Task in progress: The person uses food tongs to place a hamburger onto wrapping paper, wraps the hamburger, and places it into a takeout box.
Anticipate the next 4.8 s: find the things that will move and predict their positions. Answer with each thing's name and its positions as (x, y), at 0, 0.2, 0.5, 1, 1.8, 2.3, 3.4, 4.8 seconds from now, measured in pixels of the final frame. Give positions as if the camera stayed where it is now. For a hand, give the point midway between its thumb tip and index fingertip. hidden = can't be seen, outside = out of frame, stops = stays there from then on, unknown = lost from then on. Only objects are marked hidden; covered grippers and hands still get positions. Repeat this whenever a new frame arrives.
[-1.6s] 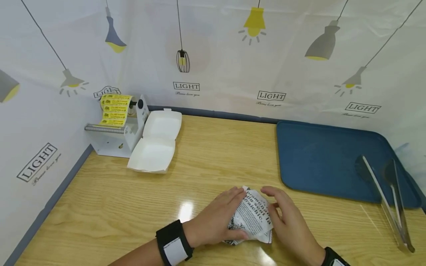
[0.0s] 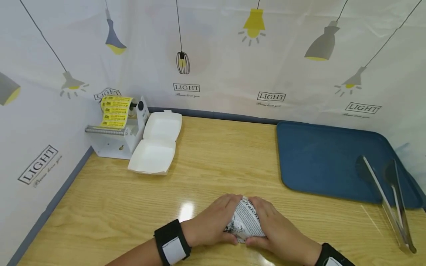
yellow sticker label: hidden hidden hidden hidden (107, 128) (107, 128) (105, 131) (255, 223)
left hand: (241, 213) (241, 213) (233, 203) (115, 145) (111, 137) (115, 142) (101, 129) (245, 208)

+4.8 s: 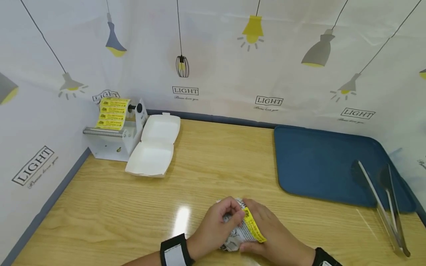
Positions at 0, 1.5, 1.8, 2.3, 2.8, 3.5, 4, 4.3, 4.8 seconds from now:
yellow sticker label: (254, 225) (252, 238) (253, 238) (252, 237) (251, 233) (250, 232) (251, 233) (251, 234) (249, 230)
left hand: (243, 210) (247, 219) (251, 220) (249, 220) (248, 220) (248, 218) (248, 218) (248, 219) (222, 191)
right hand: (240, 217) (256, 248) (260, 244) (253, 237) stops

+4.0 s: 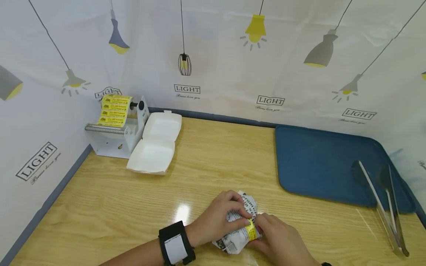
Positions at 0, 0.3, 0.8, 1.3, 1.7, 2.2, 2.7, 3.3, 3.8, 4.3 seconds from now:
hamburger wrapped in newsprint-pattern paper: (238, 224) (238, 224) (234, 224) (234, 223) (235, 223) (237, 225) (242, 227) (245, 227) (250, 227) (252, 229)
white clamshell takeout box with red printed lid: (156, 143) (156, 143) (156, 143) (156, 143) (158, 146) (172, 159) (205, 192) (210, 178) stops
yellow sticker label: (251, 231) (251, 232) (249, 228) (250, 228) (251, 227) (253, 229) (257, 233) (258, 234) stops
left hand: (248, 217) (248, 217) (223, 189) (149, 173) (148, 175) (169, 194) (193, 234) (209, 220) (247, 221) (247, 225)
right hand: (252, 236) (251, 235) (251, 235) (252, 234) (252, 234) (254, 236) (257, 241) (262, 243) (254, 218) (253, 224)

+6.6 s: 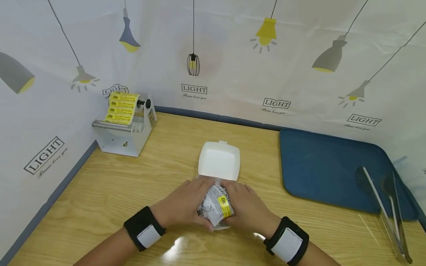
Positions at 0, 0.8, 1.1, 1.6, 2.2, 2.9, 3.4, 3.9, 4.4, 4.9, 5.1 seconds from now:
white clamshell takeout box with red printed lid: (218, 180) (218, 180) (218, 180) (218, 180) (218, 180) (216, 182) (218, 180) (216, 187) (216, 202) (215, 208) (216, 209)
left hand: (218, 200) (211, 196) (211, 197) (211, 197) (210, 197) (195, 144) (198, 141) (194, 150) (206, 195) (208, 214) (208, 213)

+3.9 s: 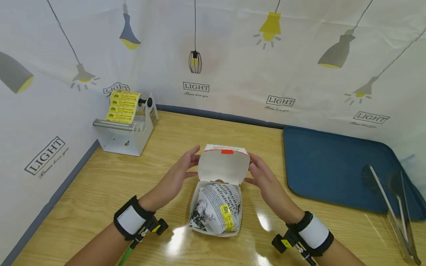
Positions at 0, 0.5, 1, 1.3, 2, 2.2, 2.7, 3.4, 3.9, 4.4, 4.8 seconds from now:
white clamshell takeout box with red printed lid: (220, 188) (219, 204) (218, 210) (218, 210) (219, 209) (219, 208) (225, 217) (231, 217) (232, 217) (233, 215) (232, 213)
left hand: (196, 150) (209, 196) (210, 215) (211, 213) (209, 211) (210, 210) (218, 205) (220, 203) (223, 203) (230, 219) (229, 218)
right hand: (246, 156) (239, 189) (236, 217) (234, 217) (231, 225) (232, 224) (239, 208) (232, 201) (233, 201) (234, 201) (233, 214)

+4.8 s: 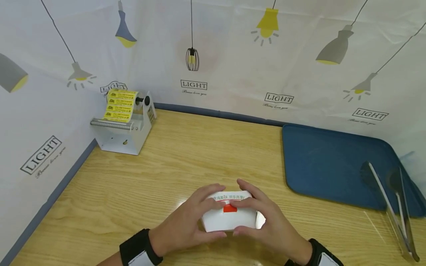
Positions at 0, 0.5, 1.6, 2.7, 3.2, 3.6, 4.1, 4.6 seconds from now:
left hand: (227, 216) (224, 215) (225, 214) (226, 214) (226, 213) (227, 213) (227, 212) (224, 207)
right hand: (231, 213) (231, 212) (231, 212) (232, 212) (232, 213) (232, 211) (233, 207) (241, 200)

